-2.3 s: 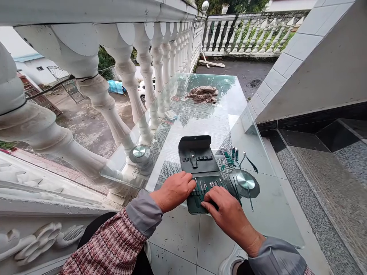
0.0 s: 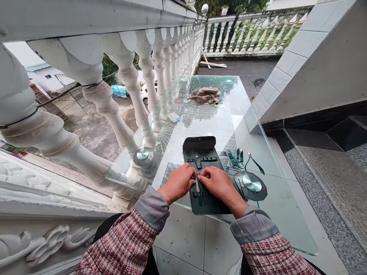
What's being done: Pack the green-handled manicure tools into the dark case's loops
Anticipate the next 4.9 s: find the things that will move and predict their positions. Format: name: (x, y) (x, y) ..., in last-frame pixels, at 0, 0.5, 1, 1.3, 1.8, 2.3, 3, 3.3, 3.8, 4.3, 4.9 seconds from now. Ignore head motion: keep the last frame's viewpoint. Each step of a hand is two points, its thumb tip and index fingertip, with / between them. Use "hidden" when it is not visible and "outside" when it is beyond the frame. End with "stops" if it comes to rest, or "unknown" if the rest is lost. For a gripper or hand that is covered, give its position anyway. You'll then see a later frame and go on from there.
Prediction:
dark green manicure case: (205, 175) (204, 175) (203, 177) (202, 178) (199, 177) (200, 181) (206, 180) (206, 181) (203, 181) (202, 182) (200, 180)
slim green-handled manicure tool: (199, 182) (200, 183) (198, 180) (197, 179) (195, 177) (196, 174) (250, 190) (248, 192) hidden hidden hidden
left hand: (193, 181)/(194, 179) (193, 182)/(195, 180) (193, 181)/(196, 182) (191, 184)/(195, 181) (191, 194)/(195, 178) (194, 201)/(198, 167) (192, 187)/(197, 185) (193, 185)/(194, 188) (190, 189)/(192, 188) (192, 190)/(193, 185) (190, 179)/(188, 171)
right hand: (201, 176)/(202, 180) (200, 177)/(201, 180) (196, 184)/(194, 172) (197, 184)/(195, 173) (196, 178)/(195, 168) (194, 167)/(197, 160) (246, 180)/(246, 175) (242, 178)/(242, 174) (204, 197)/(205, 204) (205, 199)/(206, 205) (204, 198)/(201, 203)

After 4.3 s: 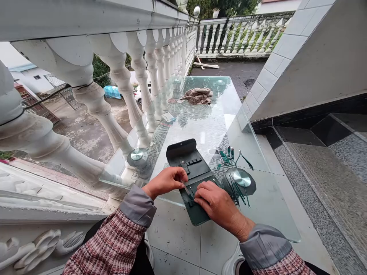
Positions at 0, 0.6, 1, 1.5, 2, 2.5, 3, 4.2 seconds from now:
flat green-handled nail file: (188, 192) (189, 189) (198, 188) (231, 178) hidden hidden hidden hidden
left hand: (184, 188)/(186, 183) (182, 178)/(181, 170) (188, 174)/(186, 166) (186, 185)/(186, 188) (184, 181)/(181, 186) (188, 187)/(187, 188) (181, 183)/(178, 187) (187, 182)/(186, 183)
right hand: (197, 196)/(198, 202) (196, 196)/(194, 200) (200, 191)/(197, 187) (231, 181)/(230, 175) (206, 196)/(203, 196) (206, 196)/(203, 196) (206, 196)/(203, 196) (204, 196)/(200, 188)

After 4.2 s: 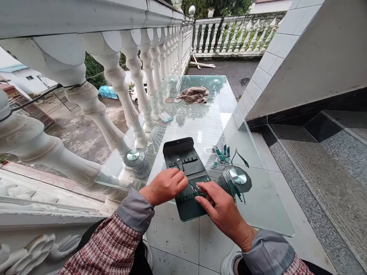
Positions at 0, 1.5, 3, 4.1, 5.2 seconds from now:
slim green-handled manicure tool: hidden hidden (196, 194) (195, 195) (216, 197)
left hand: (183, 181)/(182, 182) (191, 187)/(188, 190) (188, 186)/(186, 189) (188, 184)/(184, 188) (199, 190)/(202, 188)
right hand: (200, 195)/(196, 187) (200, 199)/(196, 199) (202, 203)/(206, 204) (201, 203)/(204, 203) (215, 194)/(211, 195)

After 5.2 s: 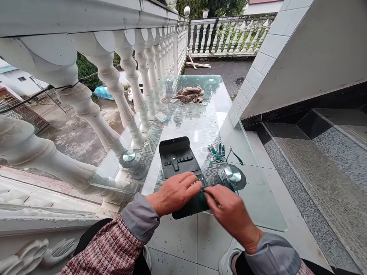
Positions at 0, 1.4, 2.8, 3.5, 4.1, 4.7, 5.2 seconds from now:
slim green-handled manicure tool: hidden hidden (195, 188) (193, 188) (190, 185) (192, 184) (191, 178)
left hand: (194, 189)/(197, 187) (186, 186)/(185, 190) (189, 182)/(185, 185) (187, 179)/(184, 182) (181, 175)/(179, 178) (186, 176)/(182, 178) (185, 174)/(182, 177)
right hand: (210, 192)/(206, 194) (206, 204)/(210, 203) (202, 195)/(207, 198) (201, 193)/(207, 198) (199, 191)/(206, 196) (199, 192)/(205, 195) (190, 181)/(194, 183)

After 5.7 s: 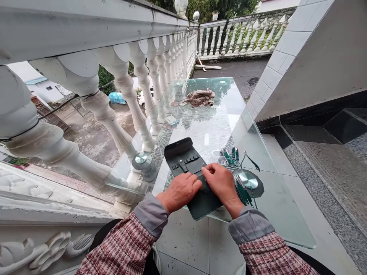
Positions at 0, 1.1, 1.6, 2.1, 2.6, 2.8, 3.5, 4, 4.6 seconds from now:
green tweezers: hidden (207, 191) (207, 191) (207, 191) (206, 187) (206, 184) (207, 185) (203, 185) (203, 184)
left hand: (196, 183)/(195, 187) (194, 195)/(190, 192) (197, 192)/(193, 194) (197, 193)/(194, 194) (198, 193)/(195, 194) (199, 193)/(195, 194) (195, 184)/(195, 185) (197, 183)/(199, 180) (196, 180)/(200, 176)
right hand: (203, 168)/(205, 174) (205, 212)/(213, 211) (211, 207)/(215, 208) (208, 198)/(212, 202) (207, 202)/(213, 202) (207, 196)/(213, 200) (212, 185)/(210, 184) (205, 178)/(203, 177) (206, 174)/(201, 176)

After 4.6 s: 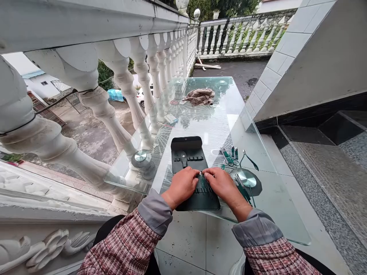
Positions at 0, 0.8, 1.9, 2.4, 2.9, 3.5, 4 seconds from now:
dark green manicure case: (191, 173) (191, 173) (188, 174) (187, 175) (187, 175) (187, 176) (184, 187)
left hand: (196, 179)/(200, 174) (198, 175)/(198, 177) (191, 174)/(193, 175) (191, 175)/(194, 177) (189, 174)/(191, 175) (195, 174)/(192, 176) (194, 177)/(191, 179)
right hand: (206, 173)/(201, 175) (210, 177)/(205, 181) (205, 184)/(202, 183) (203, 187)/(200, 179) (201, 186)/(199, 174) (201, 186)/(198, 177) (197, 183)/(196, 182)

